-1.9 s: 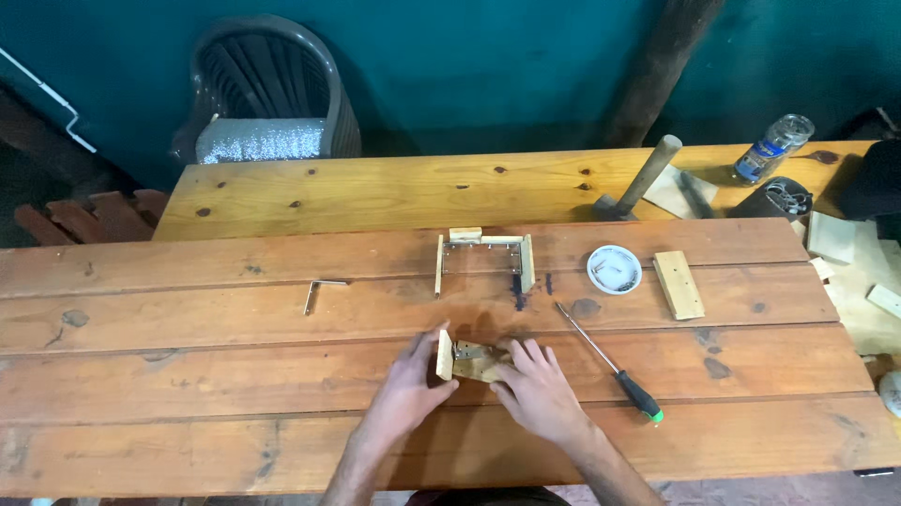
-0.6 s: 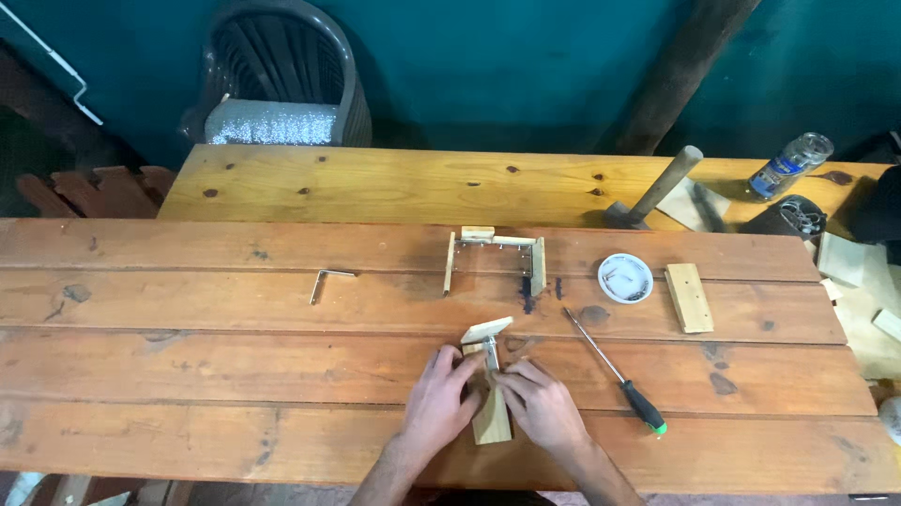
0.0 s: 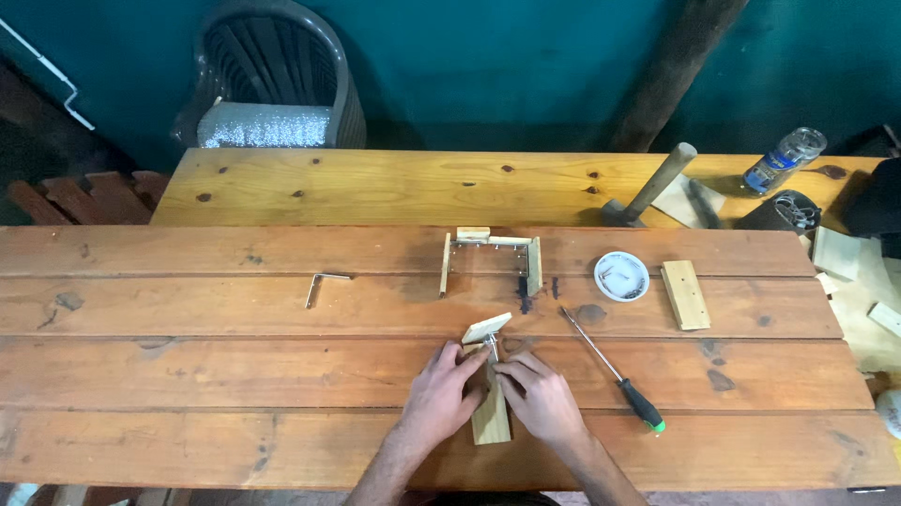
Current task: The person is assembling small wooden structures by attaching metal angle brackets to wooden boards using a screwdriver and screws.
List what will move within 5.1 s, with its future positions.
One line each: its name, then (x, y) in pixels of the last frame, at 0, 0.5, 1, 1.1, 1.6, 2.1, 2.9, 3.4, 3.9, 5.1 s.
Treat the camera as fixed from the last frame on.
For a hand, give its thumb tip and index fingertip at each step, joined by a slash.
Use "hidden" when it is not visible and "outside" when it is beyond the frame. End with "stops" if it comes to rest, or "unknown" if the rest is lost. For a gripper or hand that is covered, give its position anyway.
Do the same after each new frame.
small wooden board with metal angle bracket: (486, 329) (489, 330) (460, 319) (457, 319) (448, 323) (448, 322) (446, 320) (447, 320) (443, 322) (427, 320)
long wooden board with holes: (489, 403) (490, 398) (552, 368) (632, 358) (704, 391) stops
medium wooden board with holes: (686, 294) (686, 294) (686, 294) (686, 294) (686, 294) (710, 288) (613, 354) (592, 355) (551, 335) (509, 375)
left hand: (480, 390)/(490, 348) (484, 360)/(455, 322) (469, 337)/(468, 332) (470, 340)/(470, 334) (465, 346)/(462, 342) (463, 345)/(462, 343) (462, 344)/(461, 340) (462, 344)/(461, 342) (461, 344)/(458, 343) (449, 338)/(447, 339)
right hand: (500, 376)/(494, 369) (501, 379)/(503, 377) (553, 404)/(566, 367) (615, 390)/(649, 363) (696, 349)/(716, 353) (714, 311)/(743, 289) (637, 309)/(577, 299) (602, 325)/(587, 313) (588, 344)/(580, 322) (490, 386)/(522, 366)

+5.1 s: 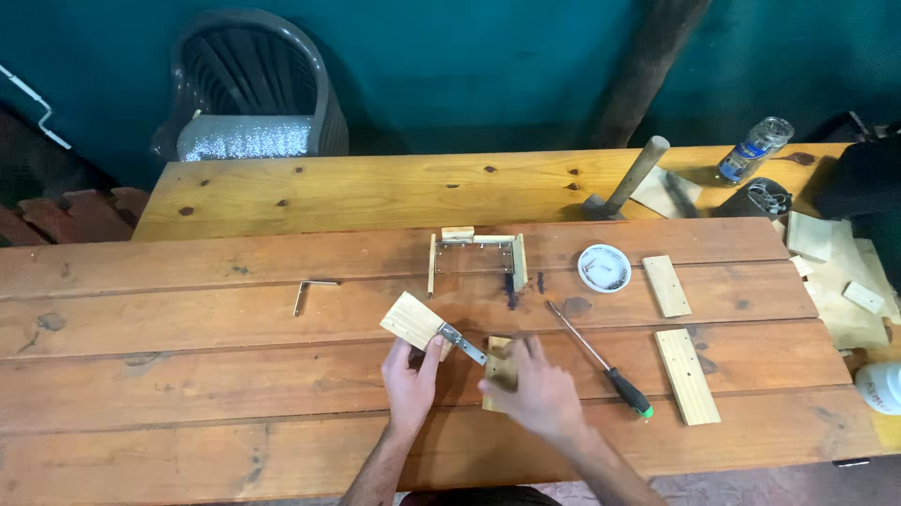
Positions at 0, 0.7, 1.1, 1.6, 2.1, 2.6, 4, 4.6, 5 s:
small wooden board with metal angle bracket: (414, 322) (406, 324) (411, 323) (425, 324) (444, 329) (453, 320) (465, 315) stops
medium wooden board with holes: (498, 372) (512, 347) (514, 349) (477, 370) (472, 374) (465, 369) stops
left hand: (436, 338)/(435, 340) (430, 339)/(431, 334) (433, 338)/(433, 336) (439, 340)/(436, 332) (450, 350)/(434, 328) (461, 377)/(466, 350) (448, 376)/(471, 349) (449, 377)/(472, 349) (461, 377)/(472, 351)
right hand: (480, 384)/(511, 363) (532, 352)/(525, 341) (535, 361)/(525, 332) (477, 401)/(488, 347) (468, 408)/(476, 370) (476, 396)/(477, 372) (474, 399)/(473, 369) (476, 401)/(476, 376) (604, 275)/(604, 268)

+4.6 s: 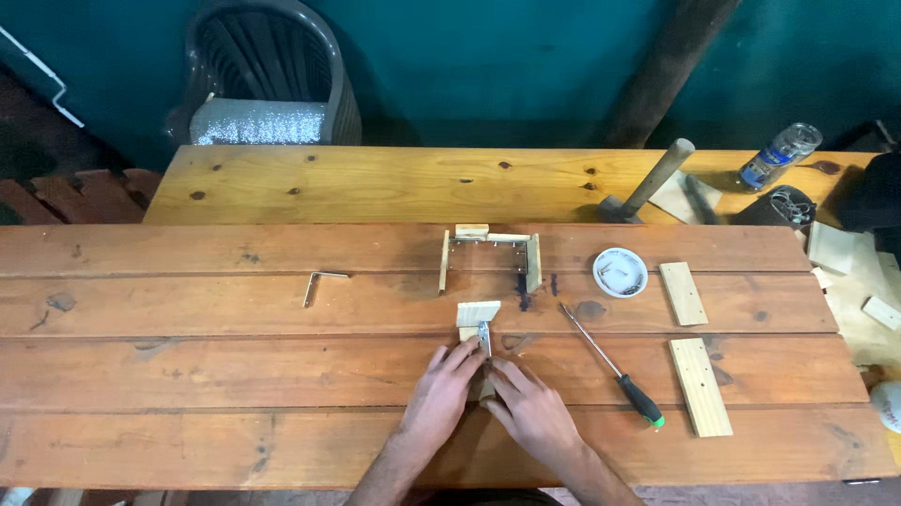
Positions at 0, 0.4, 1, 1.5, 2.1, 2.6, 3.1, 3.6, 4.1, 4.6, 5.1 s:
screwdriver with black and green handle: (625, 381) (625, 381) (625, 381) (625, 381) (625, 381) (625, 381) (634, 367) (543, 326) (522, 325) (491, 322) (492, 317)
small metal screw: hidden hidden (529, 318) (489, 339) (483, 336) (482, 337) (484, 336) (483, 337) (483, 337) hidden hidden
left hand: (460, 377)/(485, 349) (472, 378)/(485, 351) (484, 364)/(483, 359) (482, 361)/(476, 361) (483, 349)/(478, 345) stops
right hand: (486, 403)/(487, 377) (622, 280)/(622, 273) (530, 321)/(528, 318) (491, 339)/(492, 337) (484, 343)/(488, 333) (503, 335)/(500, 332) (647, 388)/(648, 378) (561, 335)/(579, 299) (518, 332)/(534, 302) (485, 331)/(496, 307) (491, 322)/(487, 306)

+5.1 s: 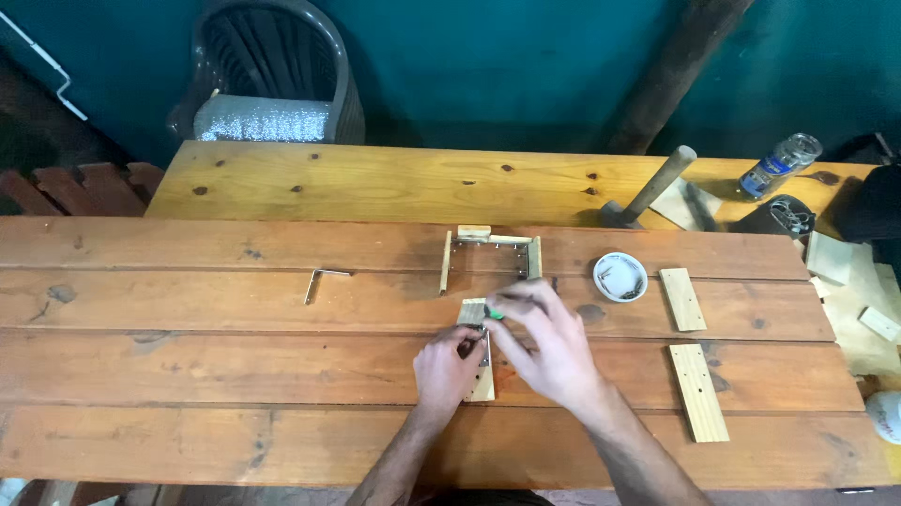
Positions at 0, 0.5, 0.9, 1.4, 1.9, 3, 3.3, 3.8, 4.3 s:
right hand: (492, 322)/(488, 305) (483, 327)/(474, 316) (474, 322)/(490, 305) (503, 323)/(485, 299) (490, 322)/(479, 306) (493, 321)/(480, 302) (486, 322)/(477, 307) (485, 315)/(490, 288) (488, 324)/(467, 299)

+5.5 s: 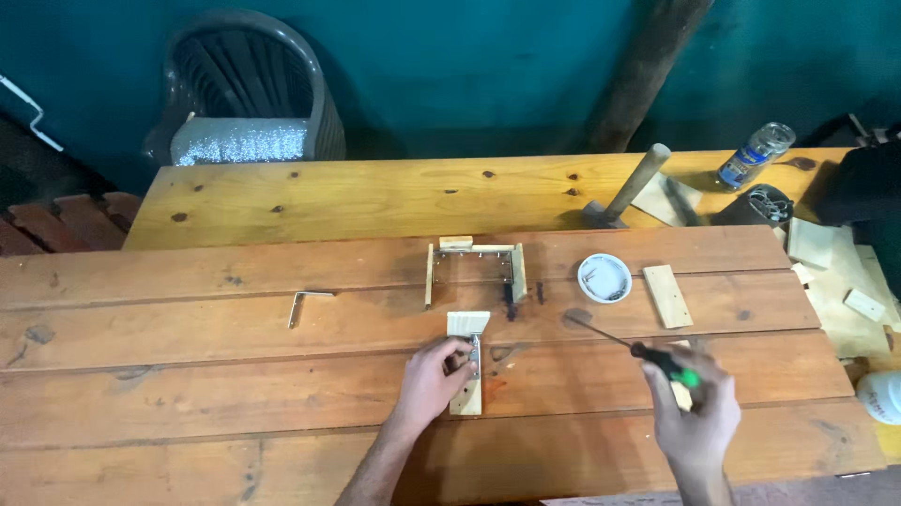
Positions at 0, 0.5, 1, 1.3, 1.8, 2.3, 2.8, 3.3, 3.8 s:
screwdriver with black and green handle: (638, 350) (601, 371) (600, 373) (600, 373) (600, 373) (600, 373) (600, 373) (601, 373) (541, 347)
left hand: (474, 365)/(472, 352) (475, 365)/(475, 351) (477, 365)/(473, 352) (477, 366)/(471, 353) (472, 363)/(471, 352) (467, 366)/(467, 353) (472, 376)/(472, 370) stops
right hand: (650, 369)/(683, 355) (598, 372)/(609, 369) (616, 270)/(614, 269) (611, 270)/(612, 268) (486, 366)/(484, 358) (477, 375)/(481, 380) (480, 380)/(478, 380) (608, 402)/(599, 362) (557, 354)/(567, 304)

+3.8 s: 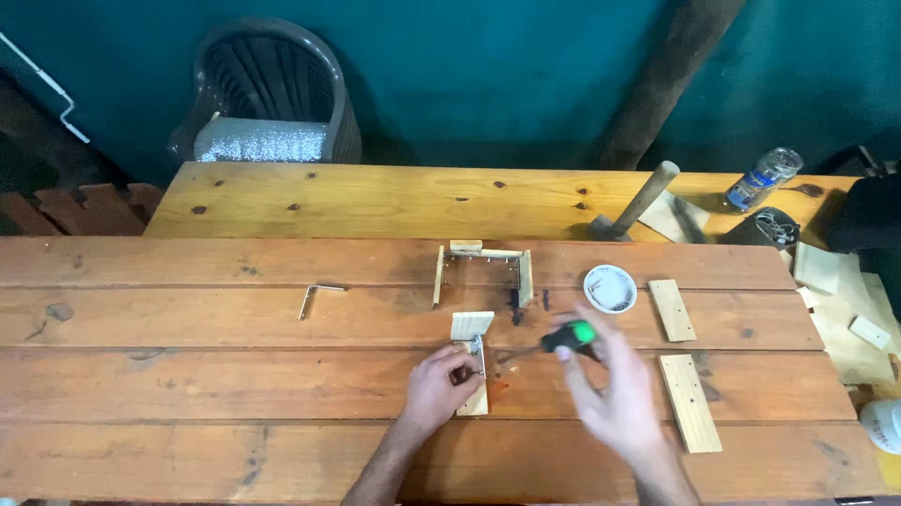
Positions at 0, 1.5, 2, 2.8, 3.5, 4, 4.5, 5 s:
screwdriver with black and green handle: (549, 343) (495, 367) (493, 342) (488, 342) (492, 348) (495, 349) stops
right hand: (563, 353)/(575, 305) (480, 376)/(500, 352) (495, 354)/(489, 325) (487, 359)/(491, 334) (488, 368)/(500, 334) (509, 360)/(496, 343) (493, 359)/(515, 337) (510, 357)/(502, 335)

